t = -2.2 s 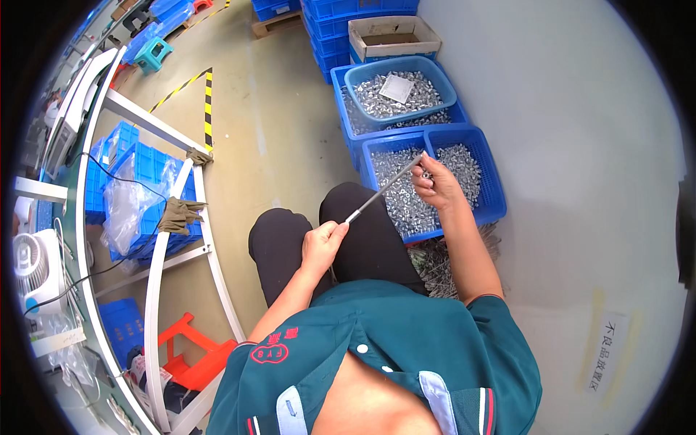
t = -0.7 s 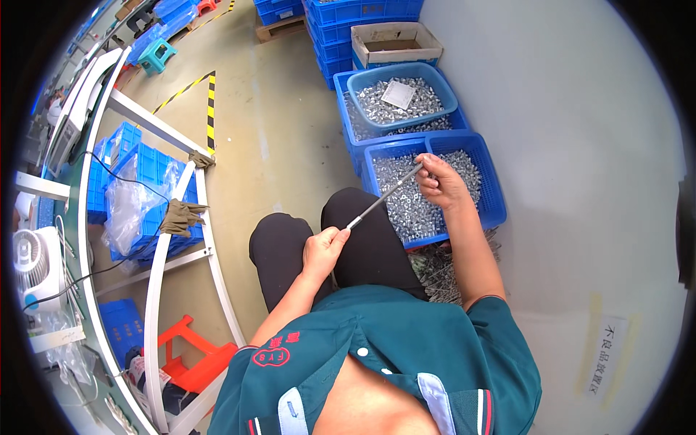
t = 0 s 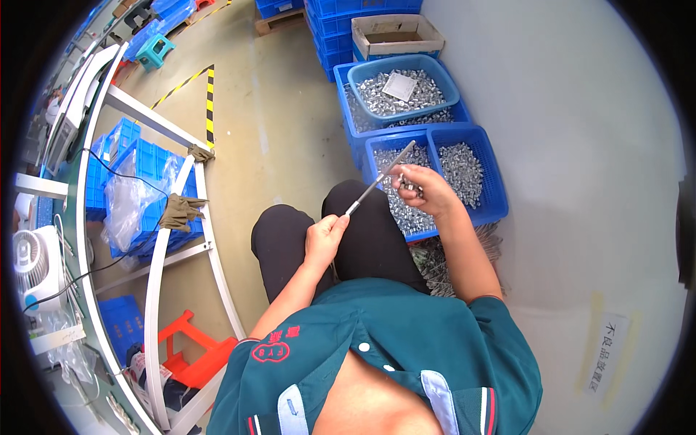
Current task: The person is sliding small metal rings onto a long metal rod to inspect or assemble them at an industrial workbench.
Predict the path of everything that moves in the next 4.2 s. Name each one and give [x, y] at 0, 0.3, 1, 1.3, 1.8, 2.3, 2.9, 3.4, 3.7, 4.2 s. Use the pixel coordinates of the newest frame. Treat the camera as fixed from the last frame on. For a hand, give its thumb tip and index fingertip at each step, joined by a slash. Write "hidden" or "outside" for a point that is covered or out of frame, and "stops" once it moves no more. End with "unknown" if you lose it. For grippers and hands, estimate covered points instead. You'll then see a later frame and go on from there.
long metal rod: [376, 183] [381, 189] [381, 193] [385, 191] [380, 187] [384, 194] stops
handful of small metal rings: [411, 187] [433, 173] [434, 174] [418, 186] [432, 178] [439, 170] [417, 190] [436, 169] stops
right hand: [405, 170]/[394, 170] [429, 155]/[420, 156] [423, 156]/[424, 155] [396, 184]/[397, 179] [426, 160]/[418, 160] [432, 154]/[424, 152] [408, 177]/[399, 175] [436, 149]/[429, 151] [430, 153]/[429, 156] [423, 151]/[427, 154]

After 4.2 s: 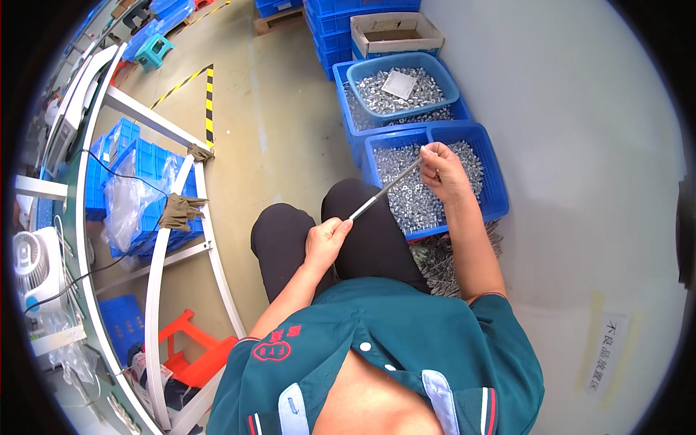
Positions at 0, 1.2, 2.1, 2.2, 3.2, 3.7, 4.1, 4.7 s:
handful of small metal rings: [436, 171] [422, 185] [435, 167] [436, 166] [436, 168] [437, 167] [435, 165] [409, 194]
right hand: [422, 149]/[426, 152] [418, 170]/[409, 171] [425, 148]/[421, 148] [417, 150]/[417, 151] [441, 144]/[429, 152] [428, 143]/[426, 151] [424, 144]/[425, 151] [402, 175]/[393, 179]

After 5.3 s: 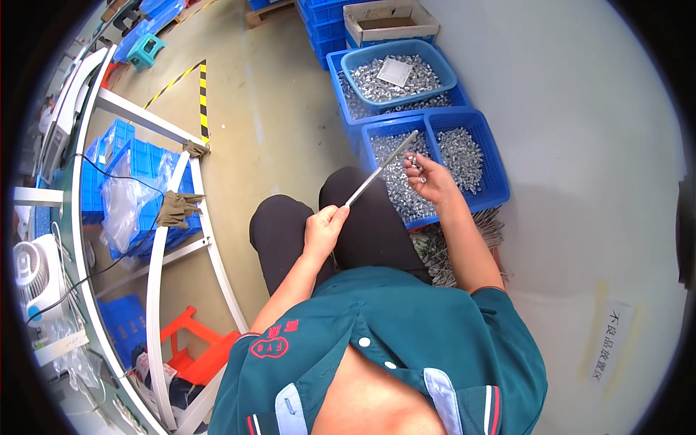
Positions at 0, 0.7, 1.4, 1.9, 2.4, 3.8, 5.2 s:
handful of small metal rings: [419, 169] [420, 159] [423, 155] [426, 153] [435, 157] [432, 156] [427, 173]
right hand: [418, 155]/[407, 156] [425, 146]/[414, 150] [428, 141]/[416, 143] [431, 135]/[415, 133] [427, 136]/[413, 138] [432, 140]/[423, 139] [421, 156]/[414, 156]

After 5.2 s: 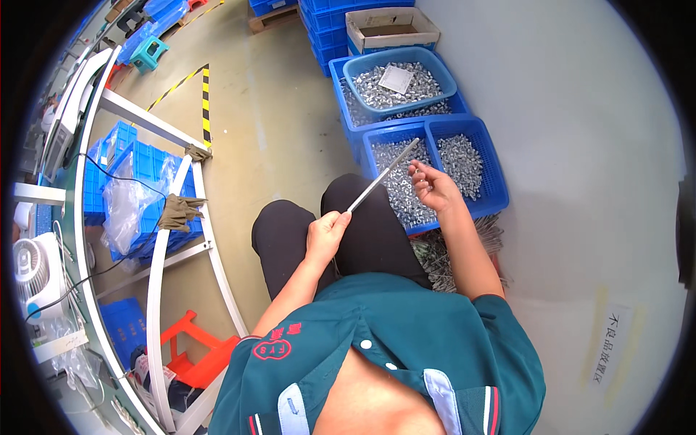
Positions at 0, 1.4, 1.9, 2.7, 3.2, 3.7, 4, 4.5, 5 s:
handful of small metal rings: [426, 179] [437, 162] [431, 160] [432, 162] [418, 183] [436, 168] [439, 164] [422, 180] [418, 178]
right hand: [420, 164]/[413, 163] [423, 142]/[418, 149] [431, 145]/[415, 141] [427, 141]/[420, 149] [410, 165]/[400, 166] [433, 148]/[425, 147] [427, 149]/[424, 147] [417, 165]/[408, 162] [418, 165]/[410, 164]

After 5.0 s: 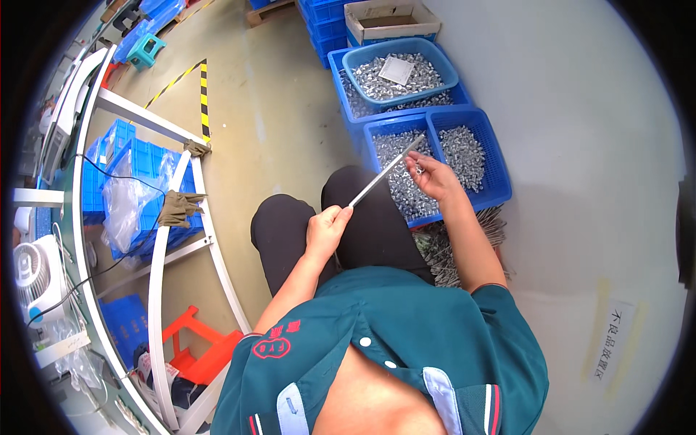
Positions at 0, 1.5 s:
handful of small metal rings: [420, 170] [431, 153]
right hand: [420, 157]/[412, 155] [431, 142]/[423, 142]

